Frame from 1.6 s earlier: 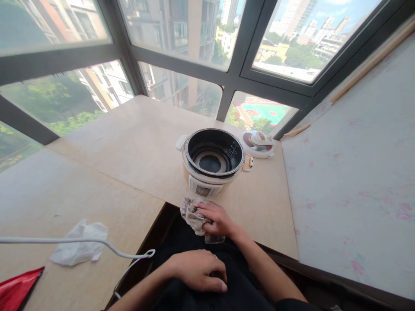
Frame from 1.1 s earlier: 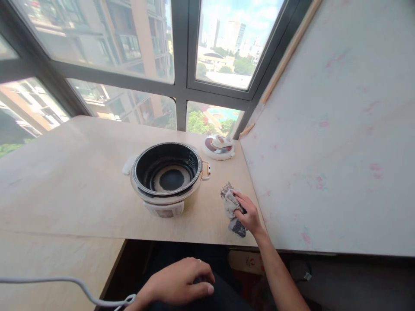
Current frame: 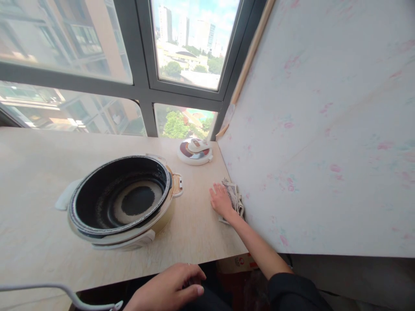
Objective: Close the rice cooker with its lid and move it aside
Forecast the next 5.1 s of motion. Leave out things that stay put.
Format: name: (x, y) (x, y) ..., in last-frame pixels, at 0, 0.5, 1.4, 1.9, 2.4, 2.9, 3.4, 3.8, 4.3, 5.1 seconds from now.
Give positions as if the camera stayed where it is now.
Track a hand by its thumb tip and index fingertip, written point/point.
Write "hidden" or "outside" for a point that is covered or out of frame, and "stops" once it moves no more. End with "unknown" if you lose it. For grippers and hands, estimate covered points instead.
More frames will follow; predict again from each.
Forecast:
white and maroon rice cooker lid: (195, 150) (195, 150) (195, 150) (193, 152) (193, 153) (194, 153) (200, 143) (174, 142) (129, 181) (124, 195)
left hand: (201, 291)/(206, 283) (154, 294)/(165, 286) (64, 190)/(62, 191) (72, 188)/(78, 192) unknown
right hand: (214, 199)/(211, 190) (219, 201)/(215, 195) (199, 148)/(200, 157) (195, 138)/(199, 143) (189, 144)/(194, 140) (193, 143)/(198, 141) (195, 128)/(202, 127) (169, 120)/(183, 124) (115, 158)/(132, 150) (104, 184)/(110, 171)

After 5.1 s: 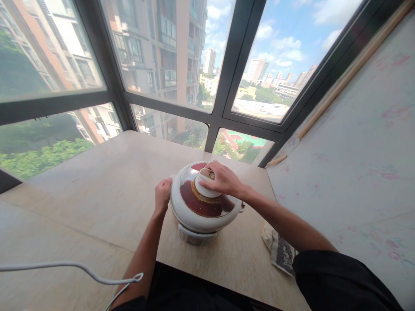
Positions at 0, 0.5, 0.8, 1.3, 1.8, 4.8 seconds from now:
right hand: (201, 182)/(205, 174) (198, 181)/(203, 173) (197, 181)/(196, 170) (197, 178)/(201, 171) (196, 177)/(200, 169) (196, 184)/(197, 176)

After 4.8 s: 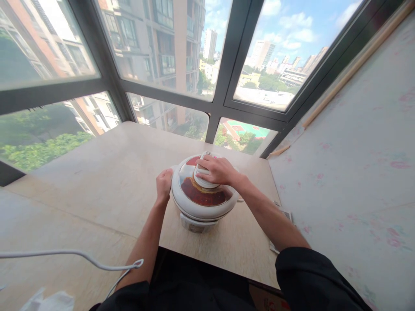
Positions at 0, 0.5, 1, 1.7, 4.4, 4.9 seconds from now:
white and maroon rice cooker lid: (204, 185) (205, 184) (204, 181) (241, 188) (282, 191) (282, 191)
white and gold rice cooker body: (202, 214) (202, 214) (202, 212) (235, 216) (268, 212) (268, 212)
right hand: (196, 175)/(197, 166) (226, 172)/(226, 164) (240, 181)/(239, 190) (274, 188)/(271, 196) unknown

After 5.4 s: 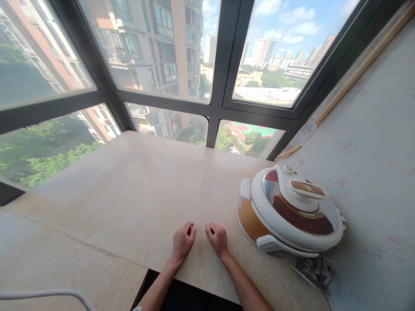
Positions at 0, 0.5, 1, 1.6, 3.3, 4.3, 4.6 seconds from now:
left hand: (194, 225)/(196, 228) (195, 226)/(195, 228) (194, 225)/(195, 227) (193, 225)/(195, 227) (186, 212)/(181, 205) (187, 207)/(183, 201) (185, 213)/(185, 207)

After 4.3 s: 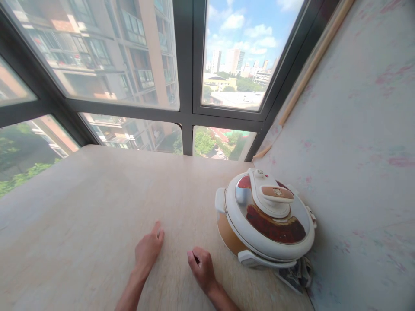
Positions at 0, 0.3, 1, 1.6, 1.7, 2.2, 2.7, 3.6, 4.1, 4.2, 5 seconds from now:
left hand: (161, 230)/(157, 223) (159, 239)/(160, 230) (138, 301)/(143, 291) (148, 274)/(150, 269) (148, 276)/(150, 272) (148, 272)/(151, 270) (147, 272)/(150, 276) outside outside outside (165, 310)/(172, 300)
right hand: (191, 252)/(196, 265) (190, 251)/(197, 265) (191, 254)/(198, 267) (195, 263)/(202, 276) (195, 263)/(202, 276) (195, 263)/(201, 275) (195, 263)/(202, 276) (197, 267)/(203, 280) (196, 267)/(202, 280) (195, 266)/(201, 280) (253, 288)/(252, 303)

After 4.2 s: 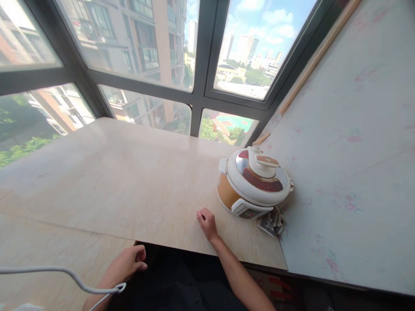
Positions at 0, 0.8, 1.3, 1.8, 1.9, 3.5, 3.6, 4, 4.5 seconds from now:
grey and beige cloth: (272, 221) (272, 221) (272, 221) (272, 221) (272, 221) (272, 221) (272, 221) (262, 209) (249, 198)
white and maroon rice cooker lid: (259, 173) (259, 173) (259, 173) (257, 172) (257, 172) (75, 155) stops
white and gold rice cooker body: (250, 195) (250, 195) (250, 195) (251, 198) (250, 198) (91, 184) stops
left hand: (142, 267)/(141, 263) (178, 228)/(181, 228) (223, 176)/(218, 174) (228, 160)/(223, 167) (228, 161)/(223, 166) (10, 152)/outside outside (142, 184)/(142, 184) (216, 220)/(218, 212)
right hand: (198, 212)/(202, 220) (240, 223)/(238, 234) (293, 202)/(289, 198) (289, 177)/(282, 176) (288, 177)/(282, 177) (146, 198)/(148, 188) (176, 199)/(176, 195) (252, 216)/(260, 209) (243, 207)/(246, 198)

